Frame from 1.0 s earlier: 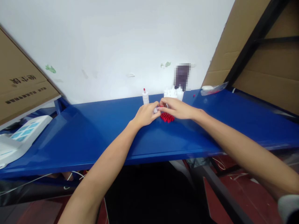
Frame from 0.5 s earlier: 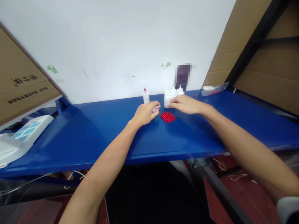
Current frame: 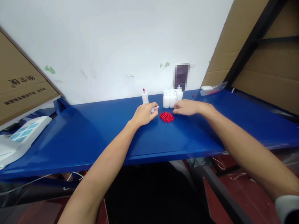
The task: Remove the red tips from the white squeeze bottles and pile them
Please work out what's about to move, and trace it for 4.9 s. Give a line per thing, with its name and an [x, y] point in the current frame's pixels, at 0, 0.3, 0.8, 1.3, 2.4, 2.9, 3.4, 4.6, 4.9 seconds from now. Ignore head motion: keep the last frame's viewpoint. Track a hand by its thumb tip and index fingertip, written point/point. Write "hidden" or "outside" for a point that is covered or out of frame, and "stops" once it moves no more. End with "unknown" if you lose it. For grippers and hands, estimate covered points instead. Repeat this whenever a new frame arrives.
white squeeze bottle: [153, 110] [154, 110] [154, 110] [154, 111] [158, 111] [179, 102] [179, 97] stops
left hand: [156, 110]/[157, 109] [156, 110]/[158, 110] [156, 110]/[158, 110] [157, 110]/[158, 110] [161, 111]/[162, 110] [160, 107]/[161, 104] [155, 108]/[158, 113] [162, 105]/[160, 112] [154, 101]/[154, 109]
right hand: [174, 112]/[180, 113] [174, 114]/[180, 115] [174, 112]/[178, 114] [173, 112]/[175, 114] [164, 106]/[167, 109] [178, 91]/[176, 95] [181, 94]/[183, 97] [159, 108]/[168, 111] [169, 109]/[177, 112]

